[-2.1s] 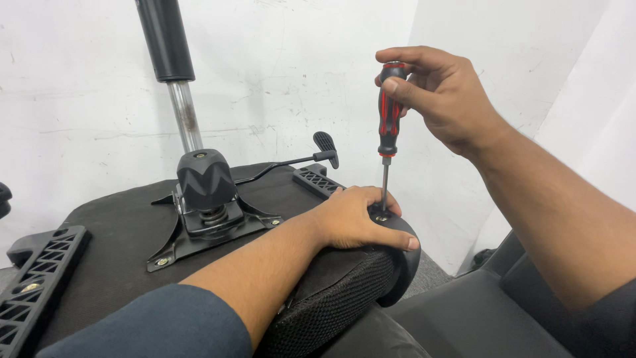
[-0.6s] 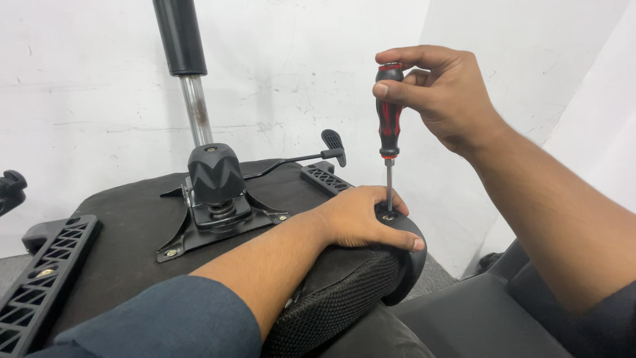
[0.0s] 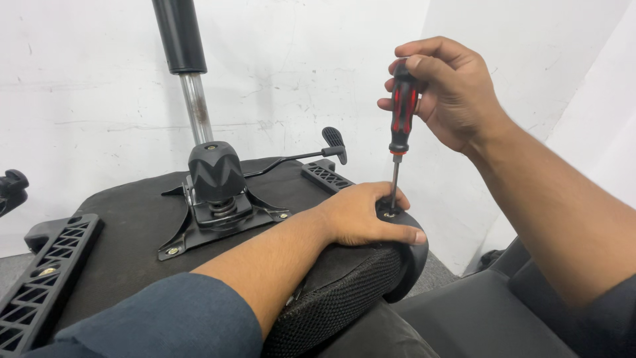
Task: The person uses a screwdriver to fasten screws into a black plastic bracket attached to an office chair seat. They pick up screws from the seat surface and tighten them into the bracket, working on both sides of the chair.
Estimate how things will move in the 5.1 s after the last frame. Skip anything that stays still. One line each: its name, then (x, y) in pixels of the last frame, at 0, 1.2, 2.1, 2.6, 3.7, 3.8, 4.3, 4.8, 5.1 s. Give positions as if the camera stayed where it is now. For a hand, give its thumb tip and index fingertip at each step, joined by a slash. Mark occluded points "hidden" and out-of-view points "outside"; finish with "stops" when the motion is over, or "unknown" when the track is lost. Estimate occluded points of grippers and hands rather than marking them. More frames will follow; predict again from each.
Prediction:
left hand: (419, 235)/(400, 207) (399, 182)/(392, 186) (394, 182)/(391, 186) (392, 182)/(390, 190) (393, 181)/(391, 195) (394, 181)/(390, 197) (412, 225)/(396, 196) (412, 227)/(397, 212) (403, 197)/(401, 201)
right hand: (407, 62)/(398, 54) (385, 76)/(390, 64) (388, 98)/(391, 63) (406, 76)/(396, 61) (400, 90)/(391, 62) (396, 92)/(391, 62) (412, 56)/(412, 64) (418, 35)/(400, 78) (418, 49)/(404, 81)

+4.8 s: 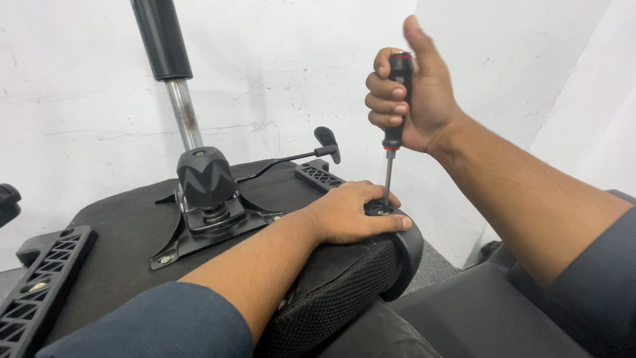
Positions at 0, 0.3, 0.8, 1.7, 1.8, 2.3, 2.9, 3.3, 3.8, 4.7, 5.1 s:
red and black screwdriver: (394, 132) (398, 136) (391, 137) (396, 147) (395, 147) (395, 138) (398, 138) (397, 145) (398, 145) (418, 132) (416, 144)
left hand: (407, 226)/(393, 210) (398, 197)/(396, 199) (395, 194)/(389, 201) (392, 202)/(388, 210) (390, 202)/(389, 209) (391, 193)/(393, 195) (396, 191)/(394, 194) (399, 196)/(390, 201) (395, 197)/(391, 202) (405, 265)/(385, 218) (403, 268)/(384, 222)
right hand: (404, 30)/(388, 75) (406, 45)/(393, 78) (378, 52)/(368, 87) (406, 68)/(397, 94) (404, 68)/(396, 92) (407, 53)/(394, 88) (404, 56)/(405, 66) (404, 65)/(403, 79) (412, 68)/(403, 75) (415, 72)/(411, 76) (405, 91)/(403, 96)

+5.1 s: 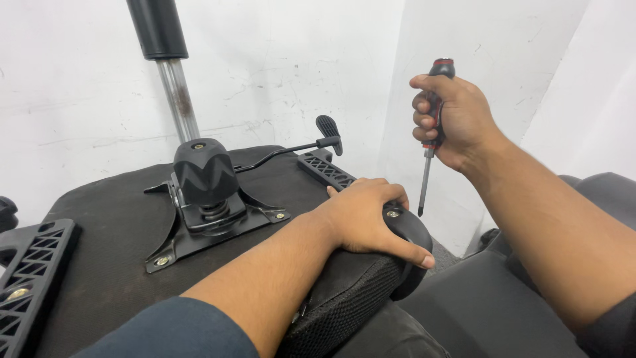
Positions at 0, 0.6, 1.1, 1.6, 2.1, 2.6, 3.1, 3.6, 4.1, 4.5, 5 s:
red and black screwdriver: (431, 137) (452, 106) (425, 117) (348, 131) (305, 176) (308, 180) (286, 176) (220, 145) (190, 135) (182, 130) (19, 122)
left hand: (422, 269)/(396, 220) (424, 264)/(391, 213) (411, 234)/(387, 193) (271, 96)/(266, 97) (228, 117)/(220, 140) (249, 150)/(227, 155) (225, 130)/(225, 147) (215, 118)/(228, 147) (166, 112)/(212, 133) (148, 104)/(181, 136) outside/(32, 112)
right hand: (420, 81)/(417, 86) (471, 46)/(447, 63) (471, 88)/(438, 117) (349, 117)/(343, 121) (283, 189)/(281, 178) (288, 192)/(286, 180) (290, 178)/(261, 168) (216, 167)/(222, 134) (224, 158)/(202, 146) (165, 165)/(179, 152) (134, 139)/(157, 150)

